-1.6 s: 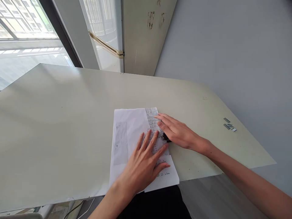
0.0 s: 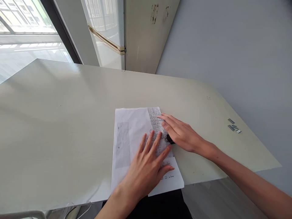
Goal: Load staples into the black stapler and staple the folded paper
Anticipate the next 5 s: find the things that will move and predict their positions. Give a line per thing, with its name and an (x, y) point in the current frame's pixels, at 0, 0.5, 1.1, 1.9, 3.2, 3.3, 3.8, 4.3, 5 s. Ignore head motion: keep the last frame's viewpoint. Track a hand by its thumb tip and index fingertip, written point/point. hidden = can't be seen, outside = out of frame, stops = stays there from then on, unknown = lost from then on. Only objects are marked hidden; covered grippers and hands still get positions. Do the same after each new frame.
black stapler: (172, 139) (172, 138) (173, 138) (181, 135) (219, 139) (226, 138) (228, 124) (183, 102) (159, 113)
folded white paper with writing: (144, 150) (144, 150) (144, 150) (144, 150) (161, 141) (173, 135) (202, 128) (208, 131) (208, 131)
right hand: (163, 123)/(157, 118) (162, 123)/(156, 118) (164, 122)/(158, 116) (159, 127)/(154, 117) (225, 141)/(219, 137) (231, 141)/(224, 137) (233, 126)/(226, 124) (183, 103)/(182, 102) (172, 104)/(162, 105)

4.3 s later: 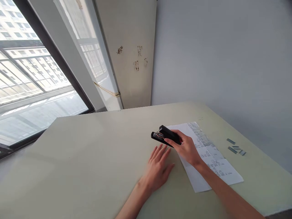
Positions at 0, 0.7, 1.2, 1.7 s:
black stapler: (167, 136) (151, 147) (150, 147) (141, 152)
left hand: (172, 164)/(173, 150) (125, 139)/(128, 142) (120, 138)/(125, 140) (122, 141)/(132, 141)
right hand: (165, 138)/(167, 135) (159, 137)/(154, 138) (153, 145)/(152, 142) (148, 154)/(138, 156)

